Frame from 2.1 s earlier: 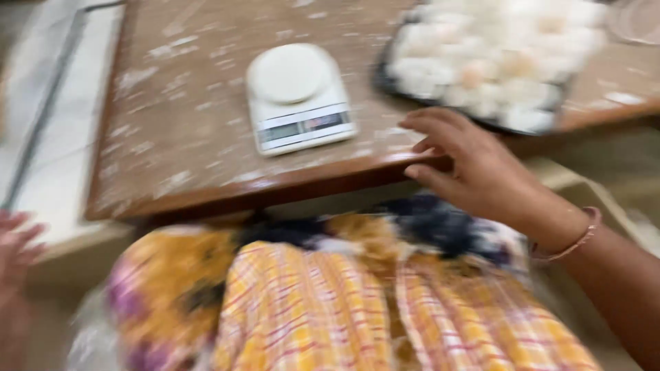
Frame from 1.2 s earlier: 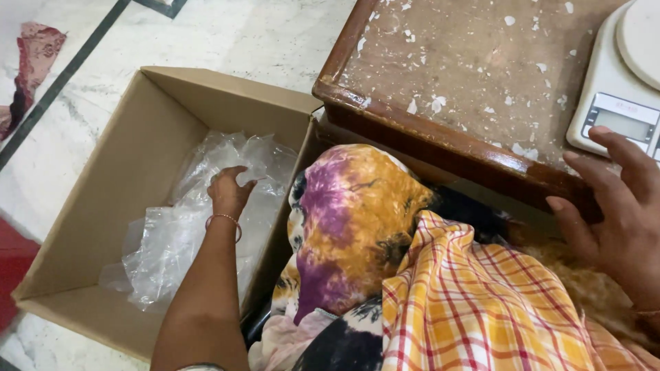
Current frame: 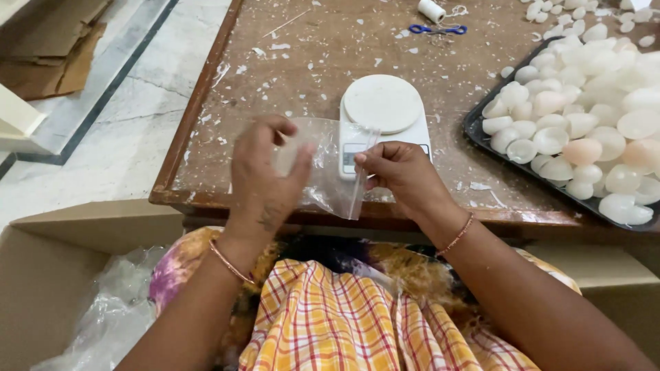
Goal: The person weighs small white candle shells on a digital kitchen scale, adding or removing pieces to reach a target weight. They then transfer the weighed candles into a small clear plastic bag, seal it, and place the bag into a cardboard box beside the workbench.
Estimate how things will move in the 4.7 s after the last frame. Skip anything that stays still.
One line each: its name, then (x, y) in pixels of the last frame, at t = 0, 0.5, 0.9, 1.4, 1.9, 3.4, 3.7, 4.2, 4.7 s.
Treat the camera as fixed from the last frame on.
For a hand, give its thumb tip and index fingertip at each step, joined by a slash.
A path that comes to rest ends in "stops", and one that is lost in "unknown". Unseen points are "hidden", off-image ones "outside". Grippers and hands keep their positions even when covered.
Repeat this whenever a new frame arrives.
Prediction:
small clear plastic zip bag: (325, 165) (325, 137) (317, 137) (274, 114) (269, 115) stops
pink candle shell: (583, 151) (583, 151) (583, 151) (484, 111) (433, 89) (367, 104) stops
white candle shell: hidden hidden hidden hidden hidden hidden (468, 63) (404, 93) (391, 96)
left hand: (312, 151)/(293, 137) (344, 167)/(341, 164) (297, 116)/(291, 116) (286, 114)/(281, 116) (287, 121)/(285, 123) (285, 126)/(283, 127) stops
right hand: (361, 158)/(363, 166) (358, 161)/(351, 163) (364, 152)/(365, 154) (564, 144)/(585, 122) (456, 103)/(466, 84) (481, 112)/(493, 102) (473, 67)/(482, 59) (412, 106)/(417, 80) (517, 74)/(525, 47)

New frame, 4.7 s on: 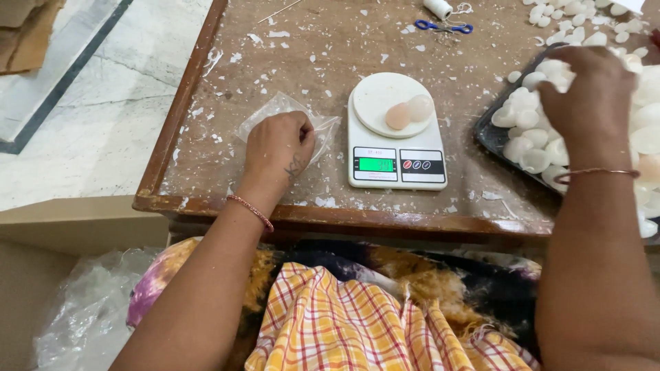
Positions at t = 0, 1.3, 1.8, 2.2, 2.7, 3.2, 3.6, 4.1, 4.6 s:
white teardrop candle shell: hidden hidden hidden (499, 58) (416, 89) stops
right hand: (535, 92)/(545, 66) (420, 82)/(414, 68) (518, 101)/(534, 90) (493, 64)/(510, 47) (418, 79)/(422, 75) (585, 49)/(557, 61) (628, 52)/(595, 64) (562, 83)/(565, 81) (580, 90)/(585, 89)

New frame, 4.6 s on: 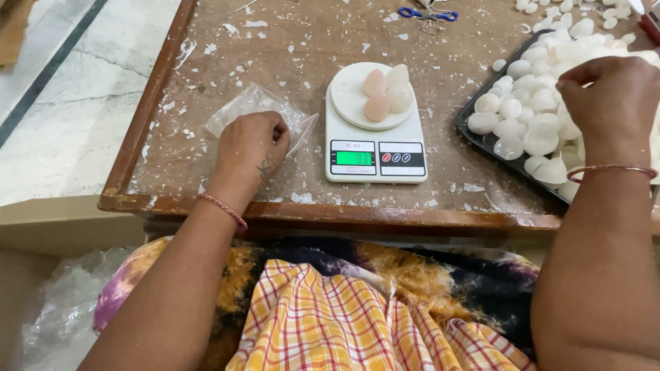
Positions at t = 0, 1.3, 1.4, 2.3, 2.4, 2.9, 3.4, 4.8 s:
small white candle shell: hidden (506, 87) (501, 82) (351, 104) stops
right hand: (563, 83)/(568, 82) (505, 98)/(503, 90) (504, 86)/(510, 77) (369, 103)/(359, 88) (373, 95)/(366, 81) (496, 81)/(509, 75) (511, 87)/(527, 76) (357, 75)/(363, 73)

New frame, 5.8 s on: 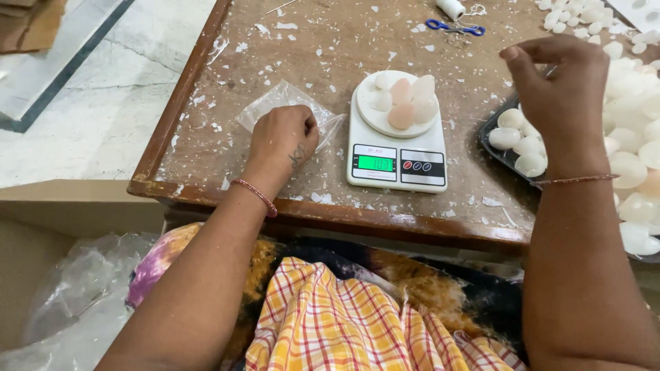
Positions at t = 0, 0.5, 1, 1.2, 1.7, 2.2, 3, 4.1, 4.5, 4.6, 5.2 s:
small clear plastic zip bag: (290, 109) (292, 108) (336, 128) (331, 130) (329, 118) (335, 124) (331, 131) (326, 119) (321, 117) (320, 122) (325, 120)
pink candle shell: (401, 116) (395, 119) (340, 122) (325, 144) hidden hidden hidden hidden hidden hidden hidden
pale pink candle shell: (401, 92) (401, 92) (401, 92) (401, 92) (401, 92) (401, 92) hidden (351, 99) (323, 109) (326, 121) hidden
white teardrop candle shell: (424, 87) (424, 87) (424, 87) (424, 87) (424, 87) (424, 87) (405, 85) (315, 125) hidden hidden hidden
left hand: (314, 128)/(310, 129) (312, 118)/(308, 122) (325, 107)/(320, 112) (320, 103)/(316, 106) (319, 102)/(314, 106) (323, 106)/(318, 111) (319, 114)/(331, 112) (309, 121)/(327, 86) (291, 108)/(321, 71) (296, 111)/(326, 79) (302, 123)/(334, 94)
right hand: (509, 54)/(511, 55) (401, 129)/(390, 108) (343, 142)/(352, 112) (352, 133)/(347, 116) (417, 121)/(443, 99) (352, 123)/(354, 116) (402, 103)/(413, 74) (356, 114)/(369, 76) (330, 126)/(335, 89) (330, 136)/(330, 99) (334, 163)/(334, 110)

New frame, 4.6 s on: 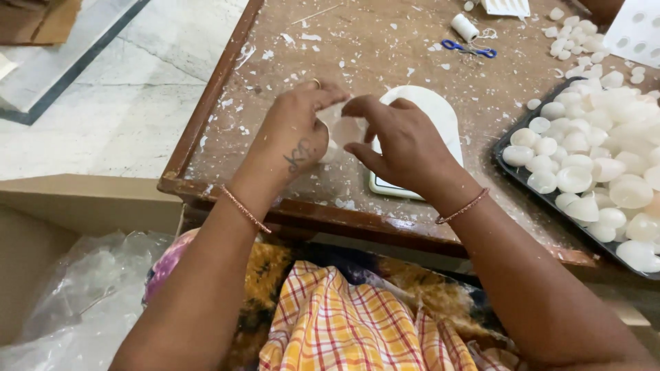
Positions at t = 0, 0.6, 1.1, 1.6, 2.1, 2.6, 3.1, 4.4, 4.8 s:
small clear plastic zip bag: (338, 132) (342, 130) (344, 127) (344, 120) (343, 119) (337, 123) (334, 138) (398, 177) (389, 187)
small white candle shell: (401, 94) (401, 94) (401, 94) (401, 94) (396, 83) (391, 73) hidden hidden hidden
left hand: (315, 119)/(347, 90) (319, 132)/(353, 105) (326, 134)/(352, 111) (323, 123)/(344, 95) (320, 120)/(339, 81) (316, 119)/(336, 85) (312, 117)/(341, 81) (376, 153)/(379, 128) (385, 160)/(389, 133)
right hand: (348, 146)/(350, 110) (349, 172)/(352, 120) (359, 156)/(344, 129) (399, 117)/(398, 104) (379, 91)/(375, 82) (378, 88)/(383, 71) (382, 141)/(379, 132) (490, 159)/(493, 143) (426, 202)/(434, 171)

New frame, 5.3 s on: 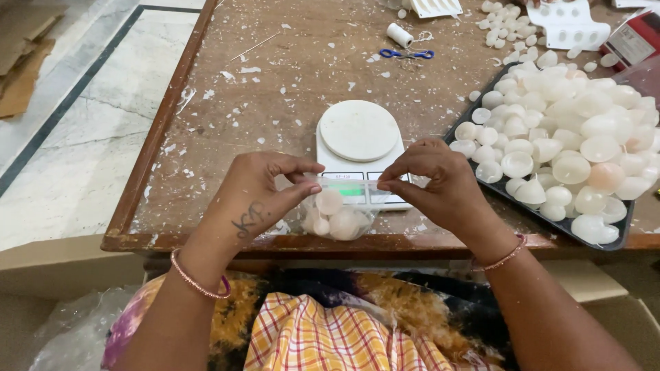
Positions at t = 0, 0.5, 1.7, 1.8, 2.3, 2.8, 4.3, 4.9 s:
left hand: (318, 190)/(318, 169) (335, 182)/(329, 180) (346, 186)/(339, 181) (347, 186)/(339, 182) stops
right hand: (382, 187)/(388, 179) (375, 187)/(383, 180) (363, 186)/(372, 182) (363, 186)/(372, 181) (361, 187)/(369, 182) (363, 183)/(371, 179) (363, 184)/(369, 181) (362, 183)/(369, 185)

